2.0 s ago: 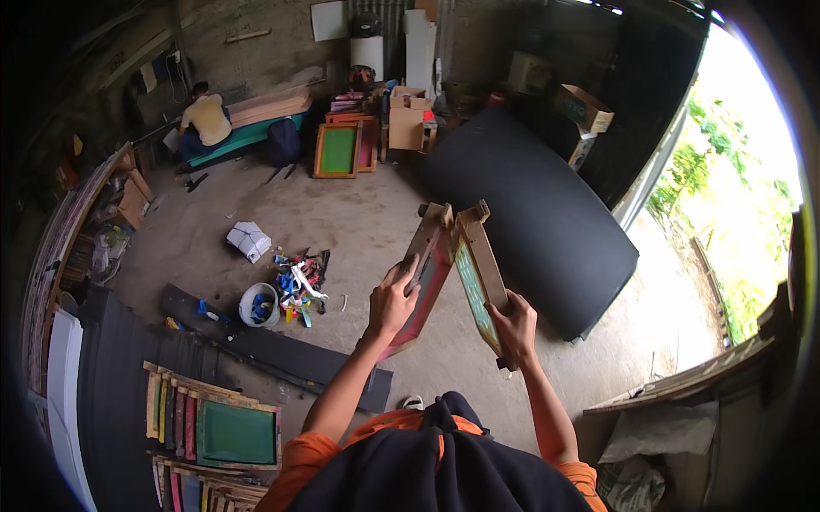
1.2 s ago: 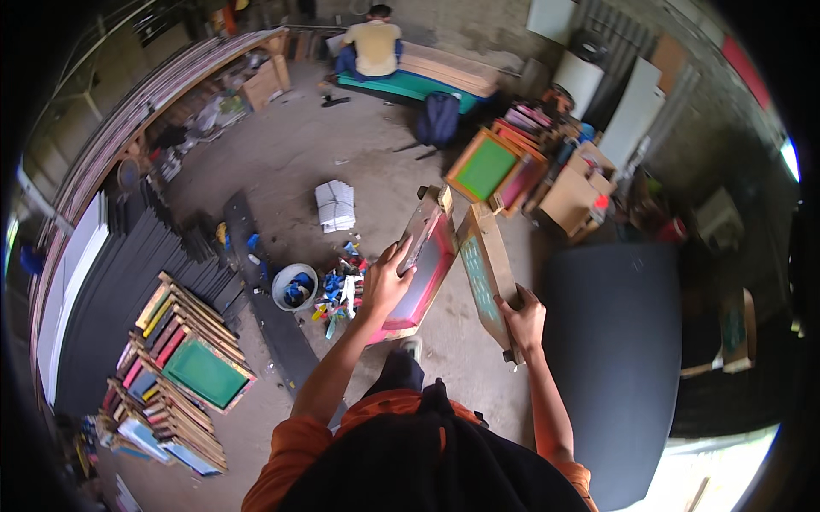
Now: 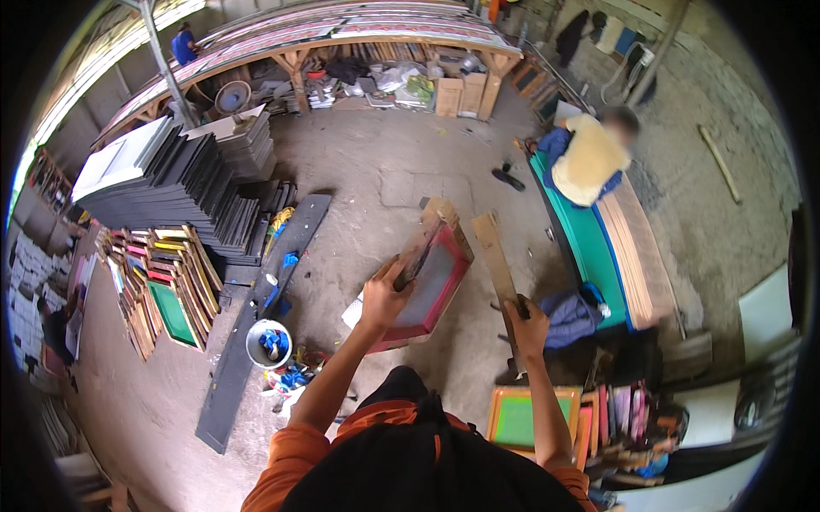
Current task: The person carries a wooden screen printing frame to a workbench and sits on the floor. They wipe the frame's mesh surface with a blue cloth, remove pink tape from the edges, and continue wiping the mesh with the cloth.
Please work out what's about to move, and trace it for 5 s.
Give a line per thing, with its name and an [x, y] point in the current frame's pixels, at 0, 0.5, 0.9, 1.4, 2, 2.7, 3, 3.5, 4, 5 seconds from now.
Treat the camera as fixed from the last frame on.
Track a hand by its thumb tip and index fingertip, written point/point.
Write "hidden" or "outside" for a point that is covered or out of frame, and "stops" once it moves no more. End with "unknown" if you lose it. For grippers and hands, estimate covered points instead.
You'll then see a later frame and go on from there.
wooden screen frame with pink edges: [427, 279] [405, 153] [374, 114] [333, 99] [281, 103] [272, 150] [271, 158] [266, 154] [261, 122] [225, 160]
wooden screen frame with pale green mesh: [500, 288] [454, 162] [414, 117] [360, 99] [305, 108] [289, 156] [280, 162] stops
left hand: [414, 282]/[411, 250] [403, 166]/[395, 143] [373, 121]/[363, 105] [333, 104]/[319, 92] [286, 108]/[273, 104] [276, 152]/[264, 154] [279, 160]/[266, 162] [275, 155]/[263, 158] [265, 126]/[250, 125] [227, 178]/[214, 176]
right hand: [509, 303]/[520, 296] [469, 160]/[475, 162] [426, 110]/[429, 111] [373, 86]/[374, 91] [310, 95]/[312, 101] [286, 157]/[286, 158] [270, 159]/[270, 160] [265, 147]/[267, 151] [258, 111]/[250, 117] [226, 141]/[221, 138]

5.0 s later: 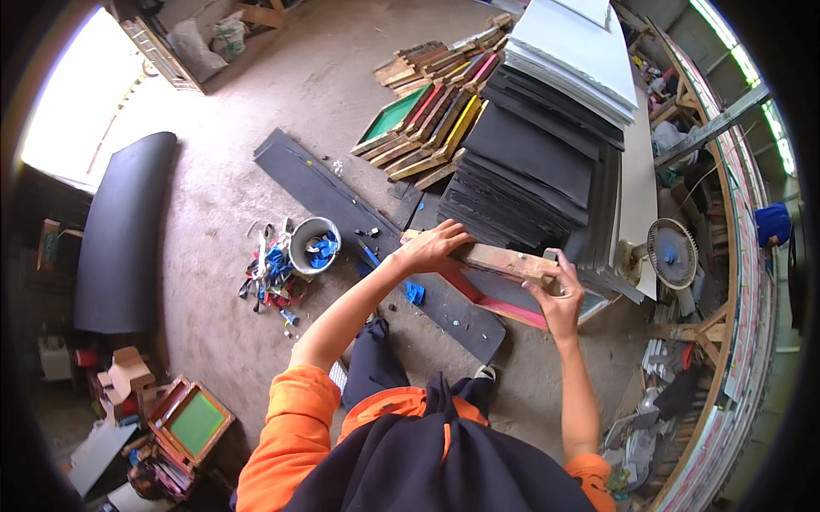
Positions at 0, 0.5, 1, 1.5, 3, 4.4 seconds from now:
wooden screen frame with pink edges: [489, 275] [447, 249] [442, 265] [444, 271] [446, 264] [459, 252]
left hand: [460, 269]/[474, 241] [411, 227]/[418, 204] [420, 251]/[432, 234] [426, 253]/[435, 240] [416, 246]/[416, 228] [393, 236]/[399, 223]
right hand: [526, 286]/[540, 273] [480, 277]/[499, 267] [472, 300]/[498, 282] [475, 289]/[489, 288] [472, 294]/[497, 299] [463, 306]/[473, 303]

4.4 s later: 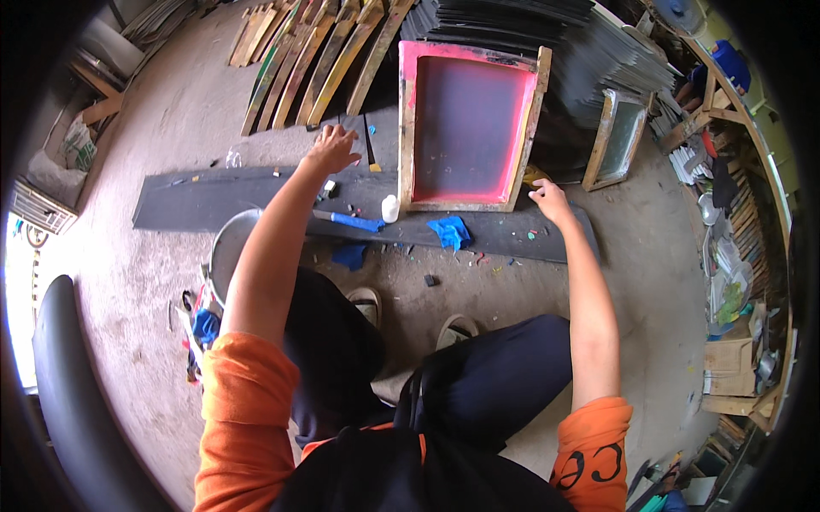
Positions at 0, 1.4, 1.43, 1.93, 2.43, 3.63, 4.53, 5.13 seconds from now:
blue cloth: [450, 232] [450, 232] [450, 232] [487, 191] [494, 155] [427, 96] [417, 192] [472, 192]
pink tape strip: [459, 198] [451, 197] [451, 198] [446, 200] [447, 200] [443, 187] [454, 189] [446, 190]
left hand: [359, 161]/[356, 136] [401, 182]/[391, 164] [400, 183]/[390, 164] [402, 186]/[391, 164] [400, 188]/[391, 164] [400, 137]/[393, 114] stops
right hand: [528, 196]/[534, 184] [480, 225]/[484, 209] [471, 229]/[474, 213] [490, 204]/[488, 197] [499, 167]/[504, 160] [428, 135]/[428, 111] [420, 214]/[419, 204] [472, 211]/[469, 199]

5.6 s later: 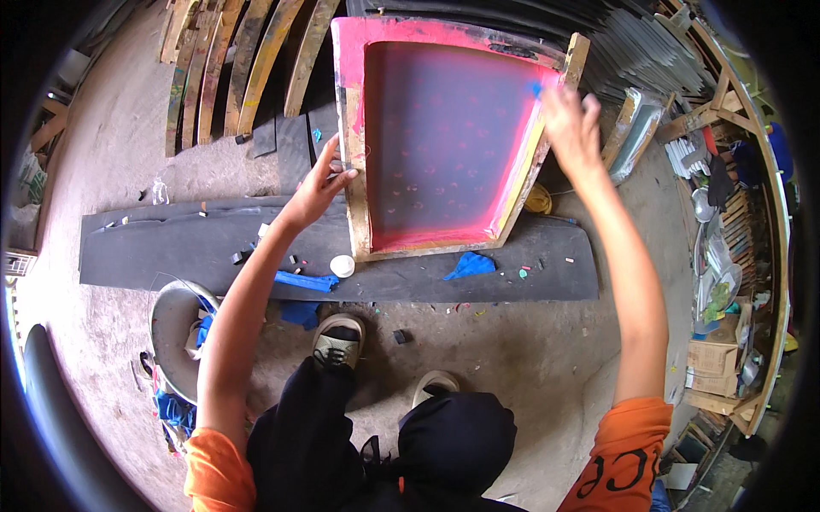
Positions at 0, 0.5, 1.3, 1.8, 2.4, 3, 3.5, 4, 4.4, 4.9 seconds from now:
wooden screen frame with pink edges: [446, 141] [445, 141] [451, 135] [446, 142] [480, 205] [484, 238] [478, 238] [480, 235] [479, 239] [477, 230]
blue cloth: [538, 90] [524, 109] [400, 238] [453, 230] [691, 171] [656, 154] [631, 144] [639, 165] [595, 136] [534, 104]
pink tape strip: [428, 238] [426, 236] [439, 236] [412, 247] [431, 289] [431, 309] [424, 308] [432, 307] stops
left hand: [355, 174]/[341, 134] [355, 174]/[339, 137] [359, 172]/[346, 134] [357, 52]/[346, 48] [389, 87]/[319, 52] [433, 142]/[384, 87] [432, 144]/[378, 90] [429, 149]/[378, 90] [426, 145]/[381, 90] [417, 144]/[377, 89]
right hand: [551, 125]/[543, 111] [533, 136]/[527, 122] [404, 248]/[402, 243] [481, 230]/[470, 220] [706, 178]/[707, 160] [639, 139]/[633, 138] [614, 159]/[622, 152] [611, 177]/[624, 153] [595, 171]/[592, 127] [542, 152]/[546, 108]

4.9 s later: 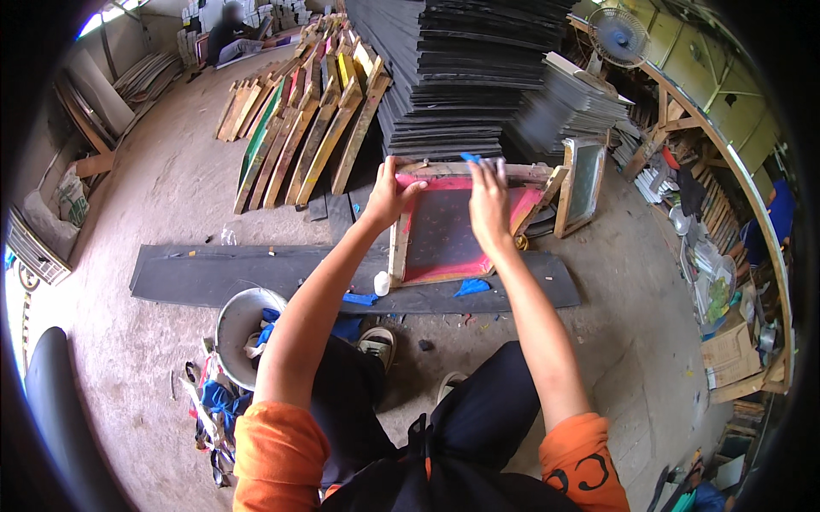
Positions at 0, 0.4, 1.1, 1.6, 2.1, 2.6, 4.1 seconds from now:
wooden screen frame with pink edges: [459, 225] [459, 228] [462, 226] [461, 225] [460, 228] [457, 229] [450, 199]
blue cloth: [471, 159] [486, 159] [447, 171] [397, 169] [411, 167] [472, 193] [443, 254]
left hand: [425, 185]/[405, 163] [428, 187]/[407, 163] [428, 188]/[410, 162] [414, 188]/[397, 163] [416, 194]/[407, 162] [423, 195]/[413, 162] [398, 261]/[386, 233]
right hand: [480, 179]/[477, 159] [498, 177]/[492, 159] [455, 181]/[451, 166] [410, 173]/[398, 161] [429, 188]/[416, 175] [492, 204]/[480, 193] [399, 275]/[405, 268]

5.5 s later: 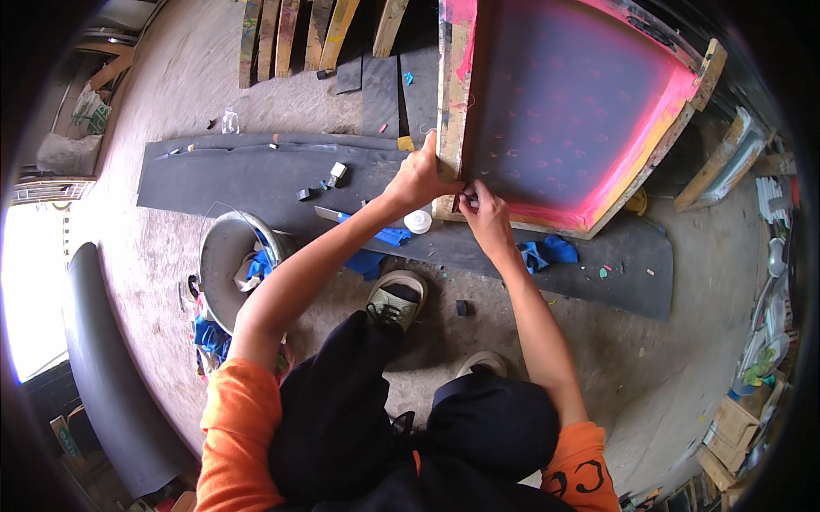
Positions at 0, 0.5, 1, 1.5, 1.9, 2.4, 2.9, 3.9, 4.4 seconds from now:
pink tape strip: [519, 210] [521, 212] [520, 212] [492, 205] [526, 213] [484, 189] [480, 190] [502, 177] [503, 190]
left hand: [462, 189]/[435, 130] [463, 188]/[433, 130] [460, 193]/[440, 131] [466, 192]/[446, 131] [463, 194]/[447, 128] [460, 194]/[443, 128] [461, 192]/[439, 127] [465, 195]/[449, 131] [457, 154]/[444, 104]
right hand: [460, 197]/[468, 194] [456, 208]/[466, 195] [470, 196]/[472, 193] [486, 192]/[492, 192] [471, 197]/[485, 198] [491, 191]/[496, 192] [476, 203]/[492, 175] [519, 190]/[530, 172] [489, 160]/[490, 140]

